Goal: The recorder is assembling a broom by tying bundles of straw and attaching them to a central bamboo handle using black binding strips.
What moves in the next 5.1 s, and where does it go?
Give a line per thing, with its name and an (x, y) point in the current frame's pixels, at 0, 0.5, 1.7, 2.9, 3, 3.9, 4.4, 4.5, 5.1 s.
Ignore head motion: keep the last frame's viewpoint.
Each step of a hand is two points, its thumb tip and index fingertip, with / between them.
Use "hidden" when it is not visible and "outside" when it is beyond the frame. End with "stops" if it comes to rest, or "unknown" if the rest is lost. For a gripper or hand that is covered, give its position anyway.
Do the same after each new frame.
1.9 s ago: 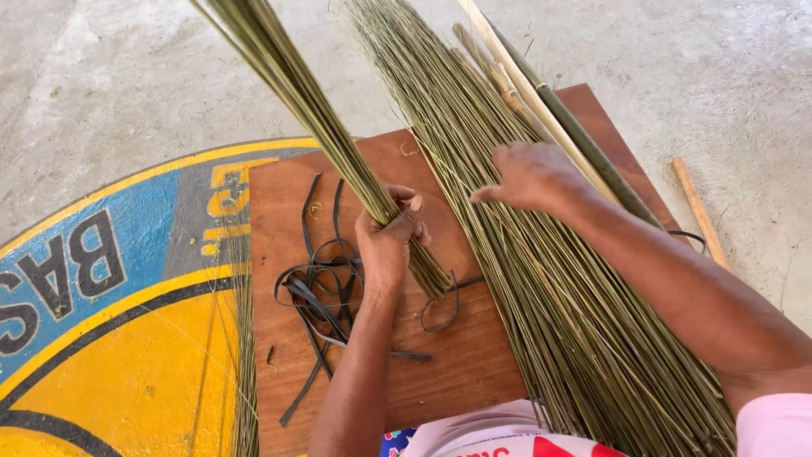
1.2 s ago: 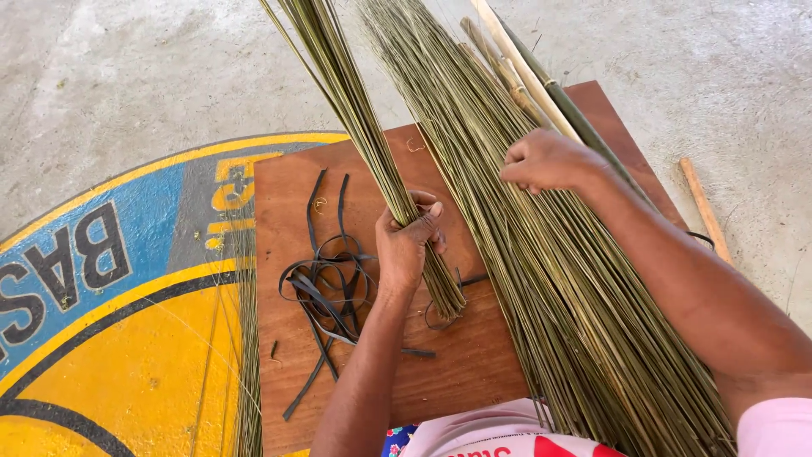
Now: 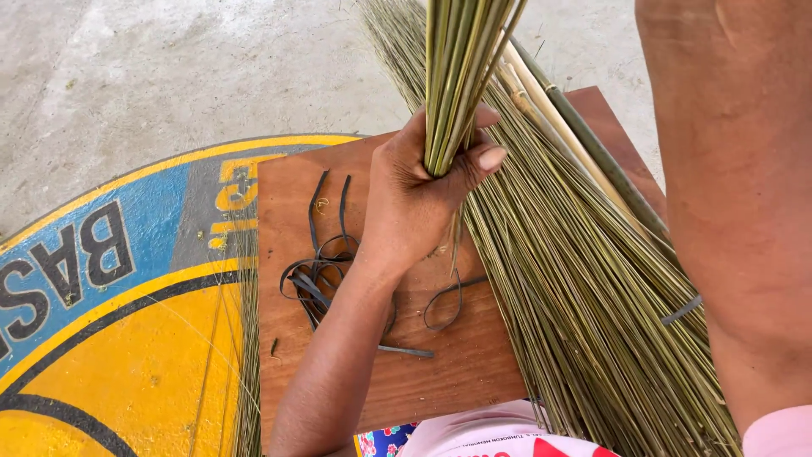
bundle of green straw: (454, 89) (461, 104) (333, 123) (478, 135) (494, 129) (462, 103) (420, 106) (383, 114) (310, 134)
left hand: (504, 155)/(493, 113) (470, 216)/(461, 205) (431, 206)/(427, 204) (531, 251)/(521, 205) (543, 256)/(537, 217) (461, 205)/(453, 198) (442, 219)/(445, 221) (445, 212)/(446, 212) (424, 211)/(418, 203)
right hand: (488, 78)/(467, 42) (408, 170)/(411, 150) (530, 172)/(556, 163) (466, 35)/(471, 45) (454, 34)/(458, 37) (402, 148)/(411, 163) (386, 201)/(395, 174) (431, 180)/(411, 127) (585, 161)/(602, 165)

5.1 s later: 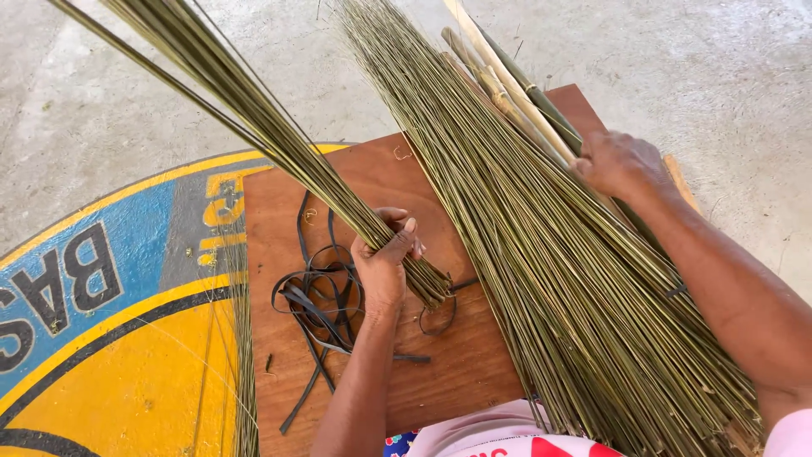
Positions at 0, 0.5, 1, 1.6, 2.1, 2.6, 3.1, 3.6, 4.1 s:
bundle of green straw: (294, 152) (309, 152) (305, 151) (316, 143) (388, 130) (417, 99) (424, 126) (366, 133) (290, 156)
thin bunch of straw strands: hidden hidden (562, 191) (619, 181) hidden hidden hidden hidden hidden
left hand: (411, 223)/(405, 216) (419, 229)/(411, 221) (420, 230)/(412, 221) (425, 226)/(417, 214) (456, 202)/(441, 158) (460, 153)/(440, 132) (443, 223)/(436, 214) (430, 227)/(424, 216) (402, 220)/(394, 214)
right hand: (568, 167)/(585, 170) (579, 151)/(588, 146) (546, 178)/(556, 178) (588, 75)/(580, 95) unknown

